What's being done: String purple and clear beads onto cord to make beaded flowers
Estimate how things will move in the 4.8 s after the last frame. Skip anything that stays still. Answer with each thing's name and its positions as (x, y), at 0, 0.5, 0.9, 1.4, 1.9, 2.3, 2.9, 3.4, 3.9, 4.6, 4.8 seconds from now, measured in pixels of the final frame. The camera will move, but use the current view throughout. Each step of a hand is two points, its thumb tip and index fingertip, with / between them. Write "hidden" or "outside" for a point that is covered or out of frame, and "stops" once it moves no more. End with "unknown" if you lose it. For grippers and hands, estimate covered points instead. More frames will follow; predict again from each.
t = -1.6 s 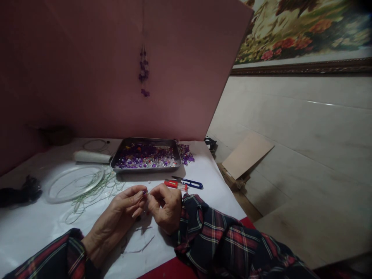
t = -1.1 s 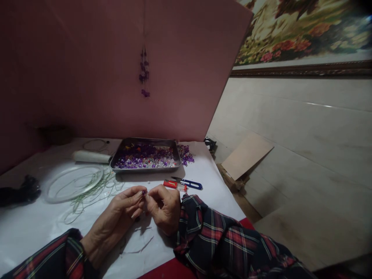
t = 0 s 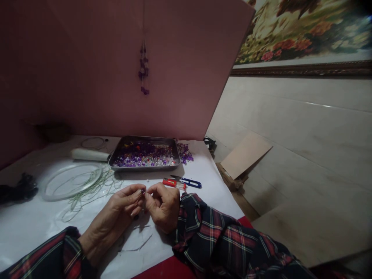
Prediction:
clear cord strung with purple and clear beads: (144, 198) (144, 198) (144, 198) (144, 197) (143, 197) (144, 197) (144, 210) (141, 207) (141, 207) (141, 206) (139, 202)
left hand: (144, 193)/(145, 189) (144, 194)/(145, 188) (144, 196)/(144, 189) (145, 194)/(144, 186) (146, 194)/(145, 185) (146, 190)/(144, 193) (137, 182)/(137, 178) (153, 197)/(153, 198) (152, 195)/(149, 199) (147, 194)/(146, 196) (144, 191)/(143, 193)
right hand: (148, 195)/(147, 200) (148, 195)/(148, 199) (148, 195)/(148, 200) (147, 194)/(147, 199) (146, 196)/(145, 195) (145, 196)/(144, 197) (144, 187)/(144, 192) (161, 173)/(161, 178) (161, 183)/(156, 174) (151, 187)/(148, 191) (152, 186)/(150, 190)

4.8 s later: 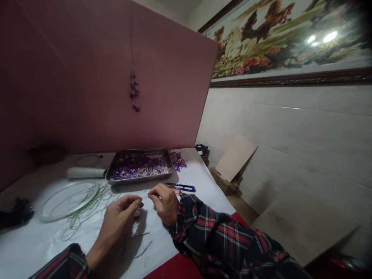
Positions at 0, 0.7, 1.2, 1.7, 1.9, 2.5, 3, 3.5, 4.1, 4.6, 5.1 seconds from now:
clear cord strung with purple and clear beads: (138, 212) (144, 203) (144, 206) (143, 207) (142, 209) (142, 208) (143, 209) (144, 206) (144, 206) (145, 206) (142, 210)
right hand: (150, 195)/(148, 199) (147, 198)/(144, 200) (147, 199)/(143, 204) (147, 199)/(144, 204) (148, 199)/(144, 203) (148, 198)/(145, 202) (148, 197)/(146, 201) (148, 199)/(146, 202) (149, 198)/(146, 201) (149, 197)/(146, 200) (147, 203)/(144, 199)

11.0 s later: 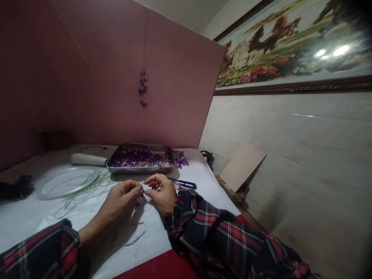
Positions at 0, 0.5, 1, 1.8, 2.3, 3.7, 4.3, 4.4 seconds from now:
left hand: (145, 186)/(142, 194) (144, 188)/(142, 195) (139, 188)/(140, 192) (138, 189)/(141, 191) (137, 189)/(140, 192) (140, 186)/(142, 192) (133, 185)/(134, 189) (131, 184)/(133, 188)
right hand: (146, 192)/(144, 185) (143, 186)/(144, 193) (143, 191)/(145, 198) (144, 190)/(144, 197) (142, 191)/(145, 191) (147, 189)/(146, 189) stops

